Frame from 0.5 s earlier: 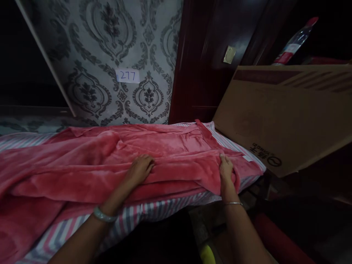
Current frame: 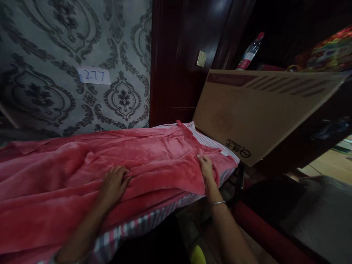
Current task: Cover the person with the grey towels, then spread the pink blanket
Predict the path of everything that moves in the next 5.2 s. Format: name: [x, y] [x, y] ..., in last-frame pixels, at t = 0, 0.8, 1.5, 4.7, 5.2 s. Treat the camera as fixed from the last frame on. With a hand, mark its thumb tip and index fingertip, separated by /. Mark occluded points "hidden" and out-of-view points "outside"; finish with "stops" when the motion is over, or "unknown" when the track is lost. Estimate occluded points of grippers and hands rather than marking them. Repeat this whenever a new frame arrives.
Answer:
pink fleece blanket: [107, 176] [105, 175] [75, 204] [110, 174] [109, 182]
left hand: [130, 175]/[129, 176] [119, 172]/[119, 173] [116, 179]/[108, 183] unknown
right hand: [197, 156]/[196, 157] [230, 146]/[229, 153] [244, 120]/[245, 121] [218, 155]/[219, 155] [218, 158]/[219, 159]

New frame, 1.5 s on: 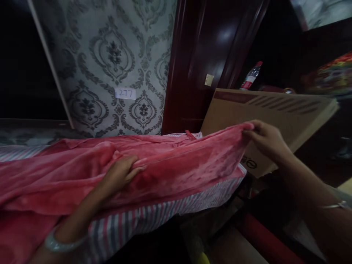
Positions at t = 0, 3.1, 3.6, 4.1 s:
pink fleece blanket: [121, 176] [129, 170] [127, 177] [143, 164]
right hand: [239, 128]/[242, 130] [224, 162]/[225, 163] [224, 165]/[225, 166] [222, 164]/[223, 164]

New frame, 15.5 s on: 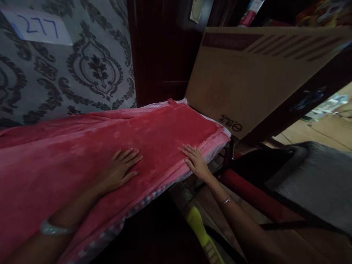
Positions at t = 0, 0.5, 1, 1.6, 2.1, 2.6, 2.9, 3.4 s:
left hand: [137, 170]/[142, 157] [135, 170]/[140, 157] [135, 170]/[140, 157] [135, 171]/[140, 157] [143, 189]/[156, 175] [143, 191]/[159, 180] [141, 180]/[150, 164] [127, 162]/[127, 148]
right hand: [185, 159]/[181, 150] [191, 149]/[184, 145] [195, 151]/[188, 148] [197, 138]/[198, 133] [205, 130]/[208, 125] [201, 125]/[204, 122] [187, 127]/[191, 121] [175, 122]/[178, 116]

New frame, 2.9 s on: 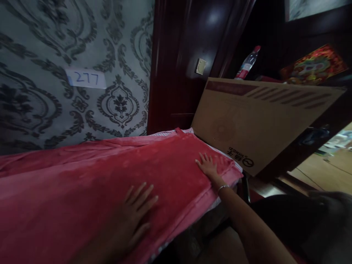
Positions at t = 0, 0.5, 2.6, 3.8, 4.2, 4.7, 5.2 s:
left hand: [147, 224]/[159, 202] [134, 197]/[136, 179] unknown
right hand: [197, 158]/[200, 152] [185, 152]/[188, 145] [114, 187]/[109, 171] [95, 221]/[91, 203] [95, 221]/[89, 204] [83, 224]/[80, 204] [90, 207]/[90, 188]

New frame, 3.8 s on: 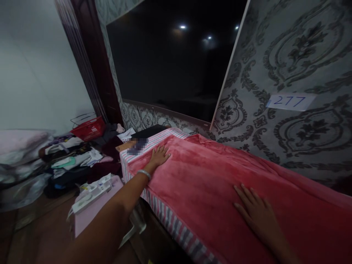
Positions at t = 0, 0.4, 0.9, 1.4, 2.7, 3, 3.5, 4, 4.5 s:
left hand: [170, 154]/[168, 148] [169, 154]/[167, 148] [202, 149]/[199, 143] [201, 148]/[197, 142] [234, 157]/[230, 152] [303, 203]/[295, 186] [299, 205]/[293, 189] [295, 202]/[290, 188] [292, 199]/[290, 186]
right hand: [235, 203]/[234, 188] [234, 202]/[233, 187] [232, 197]/[232, 182] [243, 192]/[244, 179] [307, 203]/[316, 198] [307, 203]/[317, 198] outside outside outside

